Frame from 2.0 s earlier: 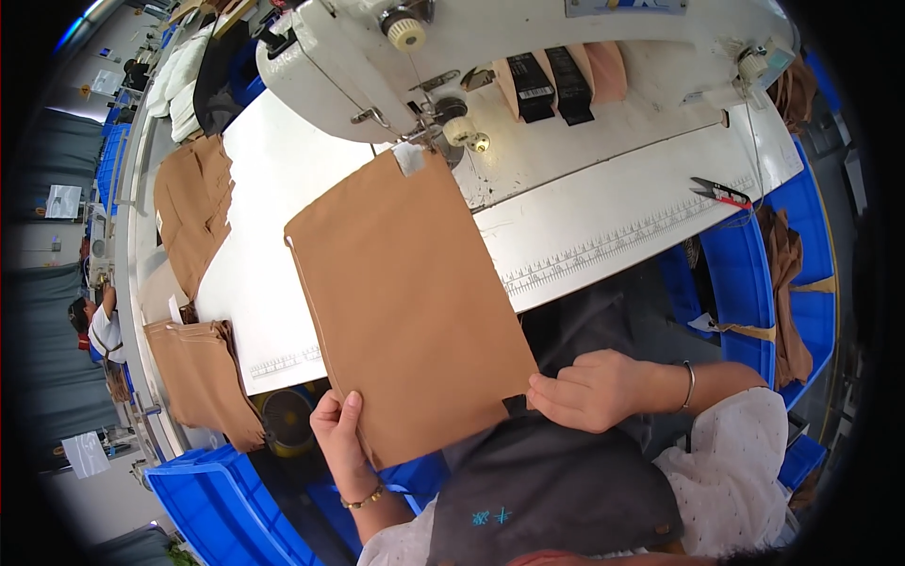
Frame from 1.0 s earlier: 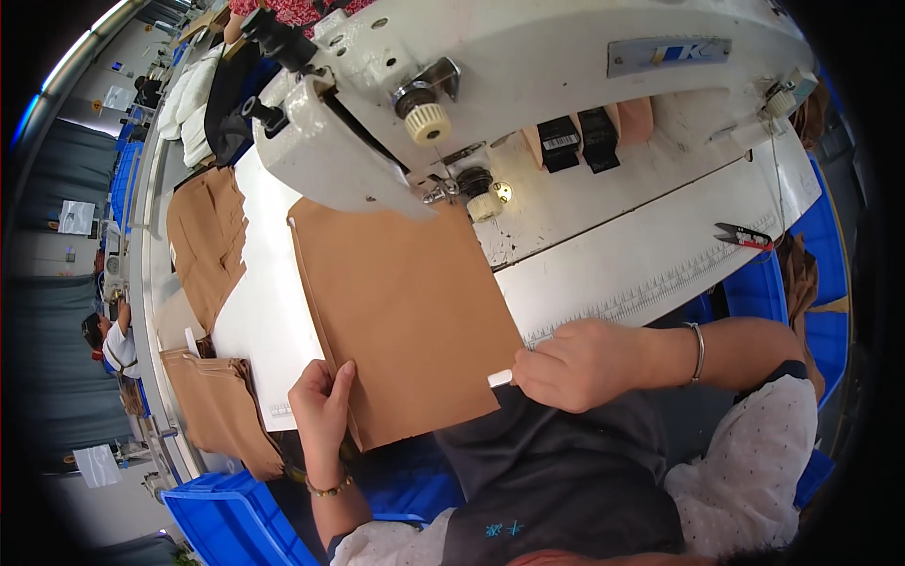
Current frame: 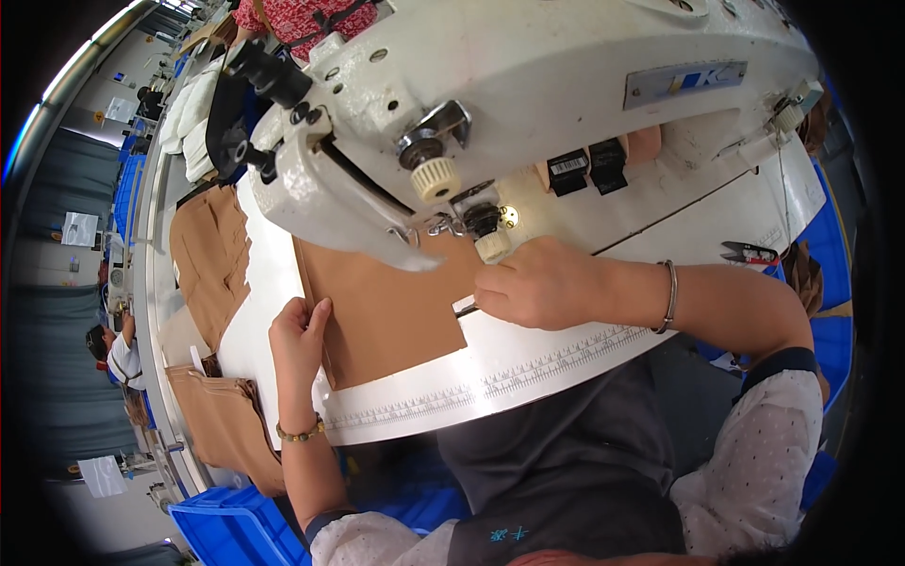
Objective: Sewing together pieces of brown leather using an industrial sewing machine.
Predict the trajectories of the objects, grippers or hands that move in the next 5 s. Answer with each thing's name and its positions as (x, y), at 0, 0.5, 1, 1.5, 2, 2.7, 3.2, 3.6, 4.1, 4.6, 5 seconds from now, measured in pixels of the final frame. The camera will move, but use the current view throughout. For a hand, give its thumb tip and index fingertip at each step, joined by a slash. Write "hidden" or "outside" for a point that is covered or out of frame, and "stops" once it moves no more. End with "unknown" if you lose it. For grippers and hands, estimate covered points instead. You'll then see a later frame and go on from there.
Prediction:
brown fabric pouch with white labels: (379, 290) (410, 300) (343, 282) (326, 275) (321, 272) (392, 357) (393, 358) (399, 353) (401, 348) stops
left hand: (324, 300)/(311, 328) (379, 277)/(373, 255) (438, 289)/(464, 267) (418, 245)/(425, 239) (423, 263)/(422, 256) (432, 263)/(426, 259) (427, 261)/(421, 259) (437, 264)/(429, 250) (445, 238)/(434, 235) stops
right hand: (499, 301)/(501, 294) (494, 275)/(497, 271) (507, 280)/(499, 273) (507, 266)/(510, 259) (499, 286)/(495, 277) (507, 325)/(484, 312) (493, 323)/(492, 314) (499, 322)/(506, 314) (506, 307)/(494, 296) (506, 303)/(515, 296) (505, 295)/(515, 289)

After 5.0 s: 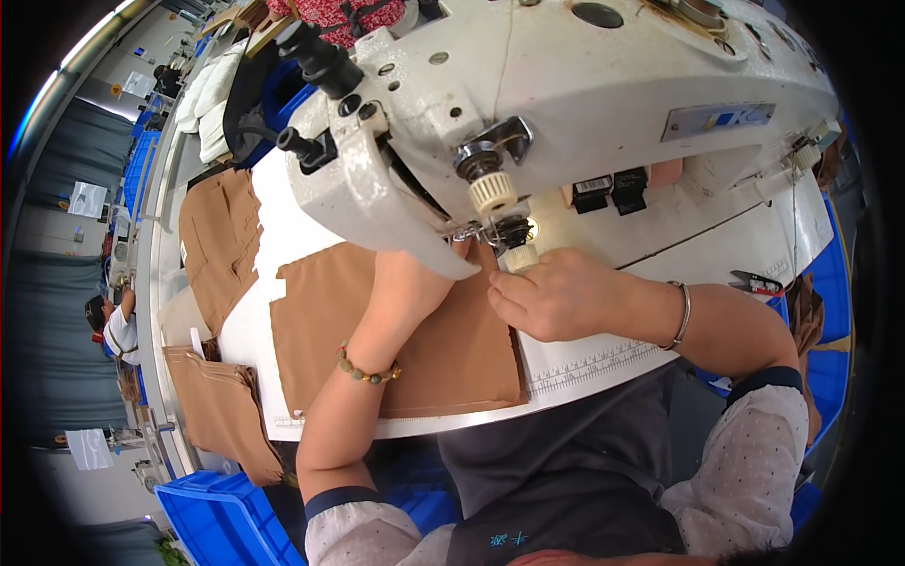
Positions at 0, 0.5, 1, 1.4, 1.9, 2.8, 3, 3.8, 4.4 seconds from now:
brown fabric pouch with white labels: (413, 345) (416, 346) (388, 323) (393, 324) (388, 331) (393, 328) (393, 329) (392, 325) (370, 303)
left hand: (460, 243)/(446, 236) (461, 239)/(446, 234) (520, 411)/(506, 365) (486, 397)/(492, 387) (489, 386)/(493, 379) (499, 404)/(504, 386) (475, 382)/(476, 355) (512, 368)/(510, 323) (494, 318)/(495, 270)
right hand: (517, 305)/(528, 300) (518, 307)/(529, 303) (538, 389)/(535, 381) (545, 376)/(533, 368) (520, 397)/(517, 393) (542, 401)/(536, 395) (538, 407)/(539, 400) (549, 400)/(551, 392) (533, 352)/(541, 343)

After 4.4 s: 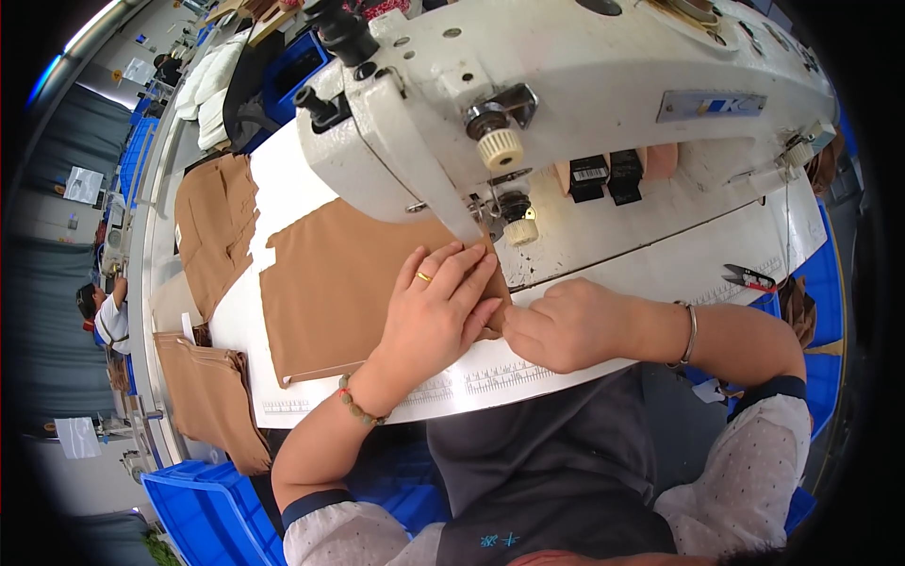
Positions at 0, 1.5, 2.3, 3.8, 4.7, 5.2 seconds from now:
brown fabric pouch with white labels: (365, 286) (341, 263) (332, 258) (322, 252) (308, 238) (362, 371)
left hand: (488, 305)/(492, 257) (473, 292)/(487, 277) (458, 279)/(467, 260) (438, 253)/(455, 237) (406, 264)/(385, 261) (300, 366)/(279, 384)
right hand: (527, 339)/(535, 330) (525, 281)/(521, 276) (521, 260)/(522, 252) (516, 250)/(510, 247) (508, 248)/(492, 239) (429, 370)/(431, 255)

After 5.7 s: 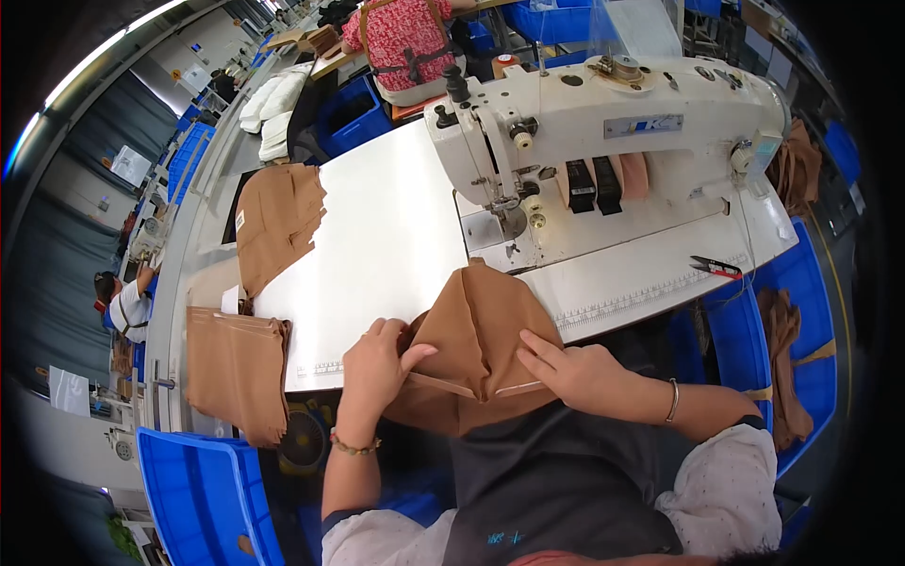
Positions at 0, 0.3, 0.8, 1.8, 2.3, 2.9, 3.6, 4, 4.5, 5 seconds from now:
brown fabric pouch with white labels: (474, 344) (488, 347) (476, 398) (387, 402) (423, 301) (439, 285) (442, 281) (405, 264) (422, 258) (416, 269)
left hand: (425, 342)/(402, 339) (458, 331)/(451, 327) (447, 360)/(442, 353) (368, 356)/(365, 359) (488, 249)/(483, 248) (490, 242)/(482, 226) (485, 230)/(479, 221) (490, 269)/(484, 246) (485, 291)/(493, 268) (491, 287)/(507, 256)
right hand: (553, 376)/(529, 356) (539, 389)/(538, 352) (509, 346)/(515, 347) (445, 436)/(439, 417) (507, 323)/(512, 317) (522, 315)/(516, 293) (525, 295)/(518, 276) (522, 293)/(527, 281) (521, 297)/(522, 285) (526, 308)/(521, 290)

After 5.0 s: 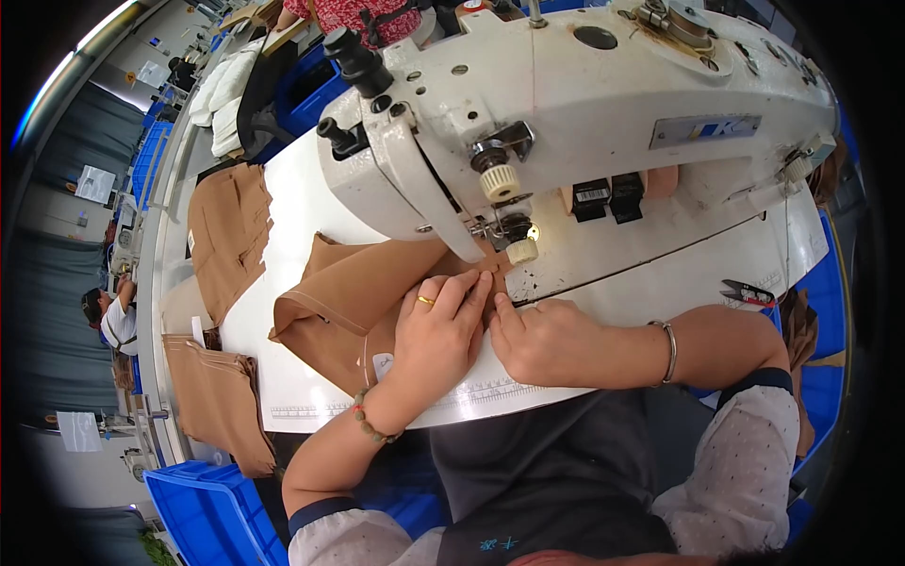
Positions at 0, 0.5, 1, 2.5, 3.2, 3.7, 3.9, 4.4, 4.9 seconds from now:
brown fabric pouch with white labels: (375, 300) (352, 278) (337, 267) (337, 276) (377, 311) (372, 346) (413, 386) (400, 389) (397, 398)
left hand: (471, 313)/(488, 276) (459, 272)/(471, 245) (457, 243)/(445, 250) (391, 355)/(373, 344) (409, 327)/(411, 339) (390, 357)/(392, 368) (386, 354)/(389, 367) (336, 344)/(339, 355) (364, 364)/(359, 359)
right hand: (514, 336)/(508, 315) (503, 303)/(509, 289) (499, 289)/(507, 283) (507, 278)/(495, 257) (440, 342)/(420, 308) (418, 363)/(412, 342) (426, 362)/(435, 354) (460, 392)/(484, 379) (456, 376)/(456, 367)

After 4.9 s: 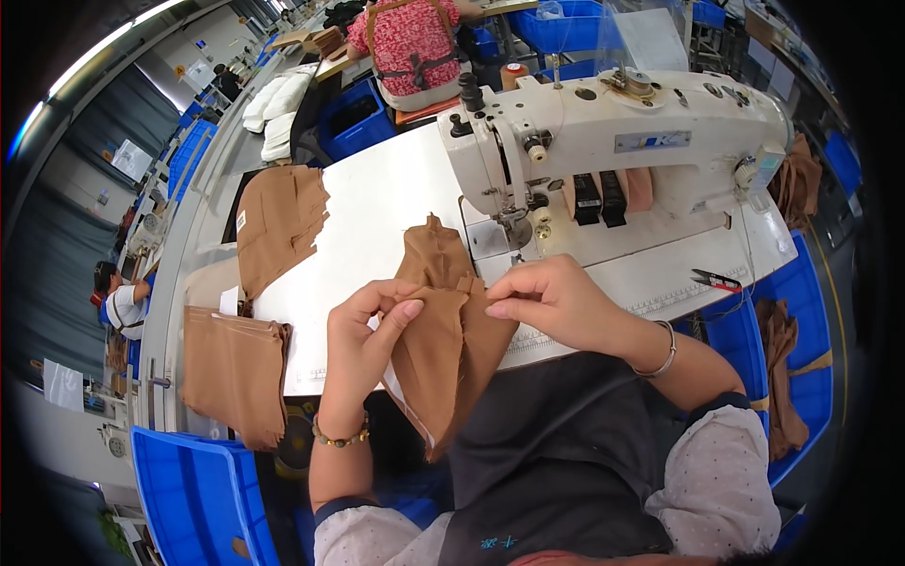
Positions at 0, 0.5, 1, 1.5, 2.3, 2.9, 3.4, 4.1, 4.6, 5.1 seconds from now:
brown fabric pouch with white labels: (443, 333) (441, 334) (329, 354) (419, 305) (442, 290) (410, 276) (416, 282) (408, 265) (401, 256) (394, 273)
left hand: (420, 302)/(414, 300) (409, 294)/(413, 292) (295, 292)/(298, 291) (482, 248)/(481, 247) (490, 235)/(490, 222) (485, 263)/(480, 232) (491, 288)/(505, 263) (482, 257)/(494, 243) (481, 242)/(475, 247) (468, 252)/(476, 235)
right hand: (492, 313)/(492, 309) (504, 313)/(492, 290) (397, 376)/(407, 365) (510, 319)/(515, 313) (534, 303)/(543, 299) (528, 306)/(535, 299) (528, 314)/(524, 298) (520, 285)/(527, 278) stops

